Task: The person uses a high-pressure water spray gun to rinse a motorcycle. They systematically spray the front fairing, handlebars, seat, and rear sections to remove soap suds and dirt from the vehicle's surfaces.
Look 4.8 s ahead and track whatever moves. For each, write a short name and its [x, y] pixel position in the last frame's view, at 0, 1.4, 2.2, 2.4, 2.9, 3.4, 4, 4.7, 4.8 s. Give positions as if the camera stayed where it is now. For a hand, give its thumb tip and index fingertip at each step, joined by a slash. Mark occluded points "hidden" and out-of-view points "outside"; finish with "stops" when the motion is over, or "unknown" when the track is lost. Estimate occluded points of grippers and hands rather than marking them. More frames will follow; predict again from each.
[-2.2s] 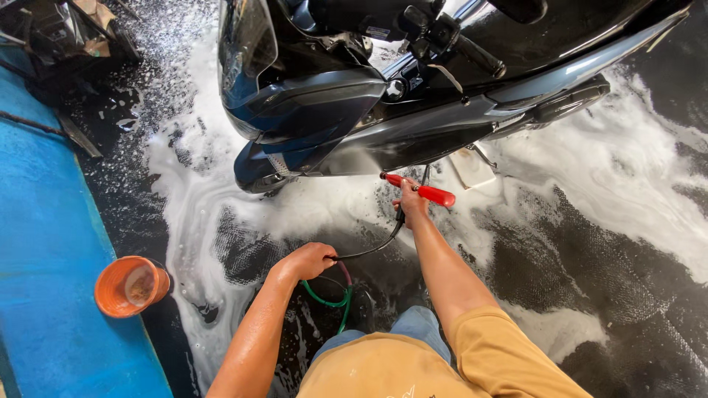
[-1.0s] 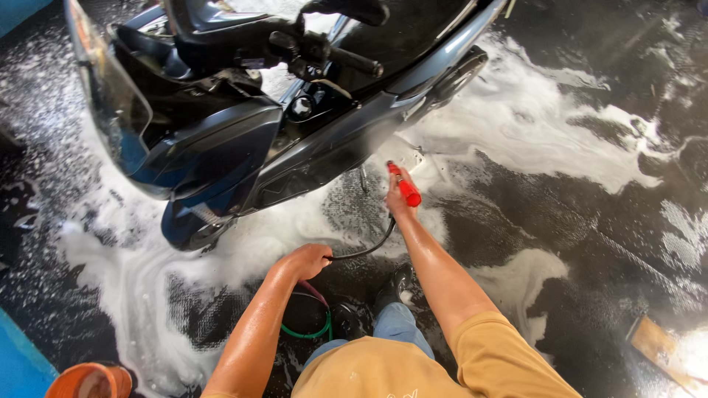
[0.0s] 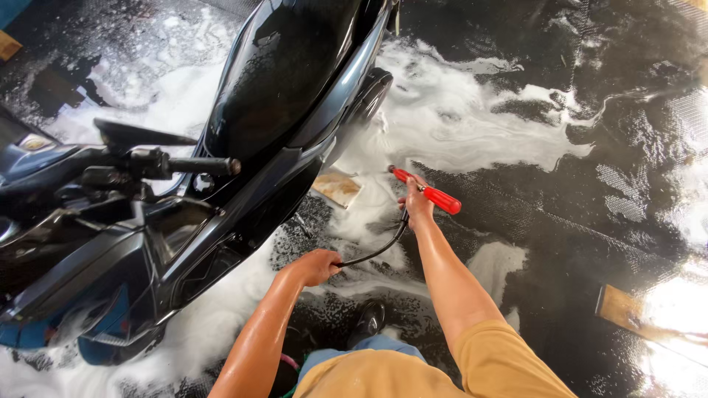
red spray gun: [425, 190] [431, 136] [489, 123] [471, 127] [487, 142] [476, 181] [490, 183] [463, 181] [459, 179]
black hose with green and pink wrapping: [347, 264] [378, 185] [450, 189] [470, 203] [482, 226] [399, 290] [405, 261] [399, 254] [398, 255]
left hand: [339, 270]/[338, 268] [371, 190]/[368, 191] [480, 140]/[470, 129] [504, 132]/[520, 97] [524, 153]/[533, 147] [509, 193]/[515, 194] [489, 220]/[490, 189] [425, 238]/[437, 218] [425, 234]/[435, 216]
right hand: [409, 174]/[410, 171] [421, 119]/[411, 128] [476, 104]/[467, 113] [462, 113]/[453, 121] [472, 137]/[463, 144] [464, 173]/[454, 178] [482, 164]/[470, 167] [456, 161]/[443, 165] [451, 157]/[439, 163]

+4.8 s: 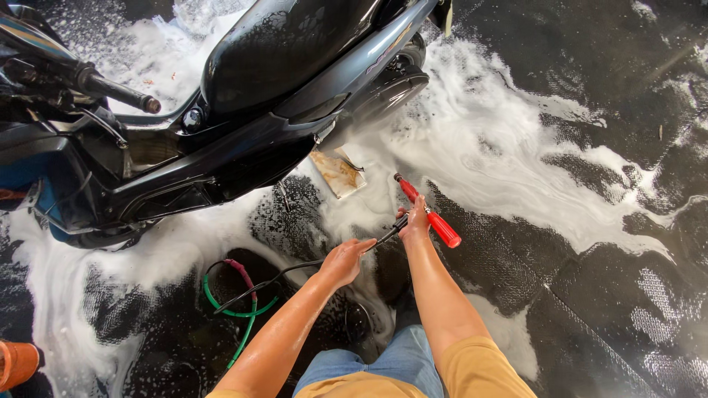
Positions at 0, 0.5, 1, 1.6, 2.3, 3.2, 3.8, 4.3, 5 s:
red spray gun: [427, 211] [413, 157] [466, 97] [436, 68] [309, 106] [393, 50] outside [520, 39] outside
black hose with green and pink wrapping: [316, 262] [317, 264] [353, 206] [357, 201] [319, 191] [366, 147] [451, 124] [449, 168] [444, 67]
left hand: [356, 254]/[376, 239] [368, 236]/[380, 214] [402, 183]/[412, 159] [406, 165]/[413, 144] [321, 203]/[320, 176] [365, 155]/[374, 130] [452, 134]/[462, 120] [442, 152]/[452, 144] outside
right hand: [426, 185]/[414, 186] [401, 136]/[407, 134] [455, 71]/[456, 68] [420, 46]/[424, 44] [280, 96]/[292, 91] [370, 30]/[376, 33] outside [496, 20]/[494, 16] outside

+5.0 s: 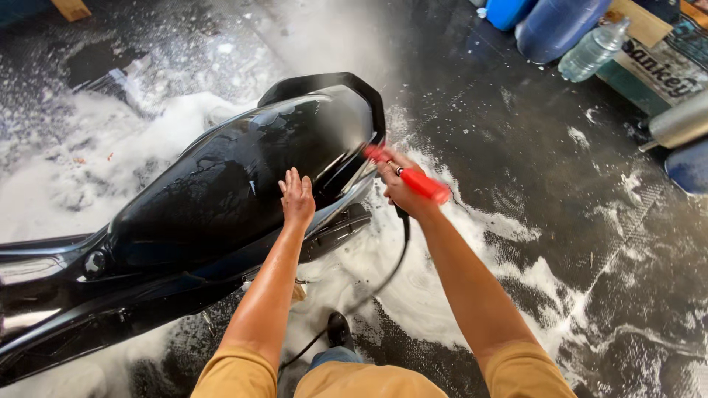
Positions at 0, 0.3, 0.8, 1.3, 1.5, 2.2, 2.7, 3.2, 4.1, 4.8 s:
red spray gun: [406, 174] [397, 142] [349, 166] [315, 161] [288, 174] [85, 233] [139, 253] [43, 169] [63, 254] [289, 229]
black hose with green and pink wrapping: [356, 305] [348, 277] [347, 308] [338, 272] [322, 281] [172, 319] [221, 334] [142, 265] [222, 292] [337, 312]
left hand: [308, 170]/[292, 159] [313, 162]/[303, 155] [260, 189]/[254, 178] [240, 209]/[247, 206] [224, 223]/[229, 216] [117, 273]/[142, 254] [146, 271]/[162, 258] [116, 265]/[148, 249] [235, 301]/[232, 297] [339, 318]/[337, 318]
right hand: [381, 161]/[385, 147] [376, 123]/[384, 110] [325, 175]/[320, 165] [286, 162]/[281, 149] [264, 184]/[257, 177] [41, 250]/[17, 223] [112, 264]/[102, 249] outside [29, 288]/outside [261, 233]/[256, 220]

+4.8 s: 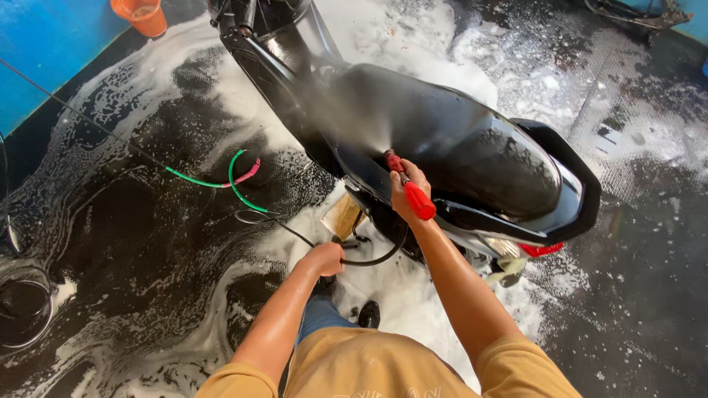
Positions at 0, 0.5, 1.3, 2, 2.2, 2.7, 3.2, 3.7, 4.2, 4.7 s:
red spray gun: [408, 185] [380, 230] [294, 277] [291, 252] [294, 236] [291, 210] [324, 260] [362, 320] [418, 359] outside
black hose with green and pink wrapping: [345, 262] [328, 304] [242, 314] [240, 308] [246, 294] [253, 270] [255, 310] [264, 349] [295, 365] outside
left hand: [340, 266]/[340, 264] [328, 314]/[327, 309] [298, 314]/[283, 297] [285, 260]/[308, 279] [291, 248]/[316, 266] [292, 226]/[321, 242] [317, 268]/[343, 294] [359, 341]/[372, 369] [377, 340]/[388, 355] outside
right hand: [395, 162]/[406, 153] [370, 219]/[379, 201] [286, 265]/[294, 246] [282, 235]/[286, 216] [282, 223]/[285, 201] [276, 198]/[278, 174] [312, 242]/[318, 221] [351, 295]/[364, 277] [404, 334]/[418, 317] [440, 380]/[449, 359]

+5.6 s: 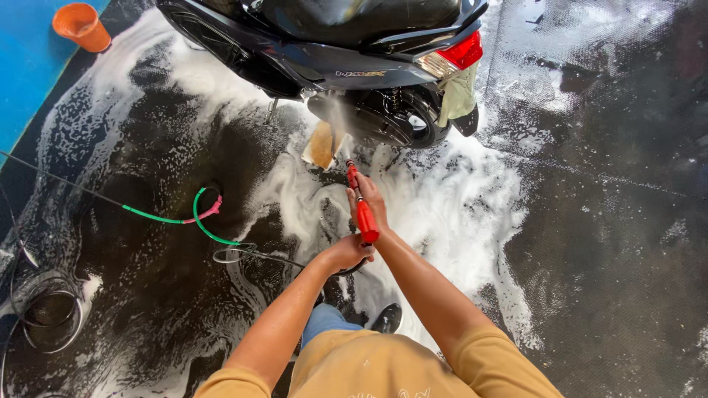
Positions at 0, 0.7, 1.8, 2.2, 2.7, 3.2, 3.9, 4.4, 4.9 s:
red spray gun: [361, 203] [264, 207] [265, 205] [269, 204] [268, 193] [266, 195] [229, 193] [250, 188] [423, 183]
black hose with green and pink wrapping: [301, 265] [223, 267] [208, 265] [210, 262] [204, 260] [200, 264] [182, 266] [204, 251] [287, 235]
left hand: [378, 248]/[375, 253] [294, 248]/[301, 253] [289, 248]/[291, 252] [289, 245]/[288, 252] [280, 238]/[280, 242] [283, 242]/[281, 247] [254, 237]/[252, 247] [274, 233]/[274, 237] [353, 255]/[350, 253]
right hand: [346, 185]/[352, 166] [257, 193]/[269, 178] [258, 184]/[267, 169] [260, 181]/[274, 166] [253, 169]/[268, 153] [249, 175]/[262, 157] [206, 183]/[217, 160] [231, 171]/[243, 146] [404, 153]/[420, 140]

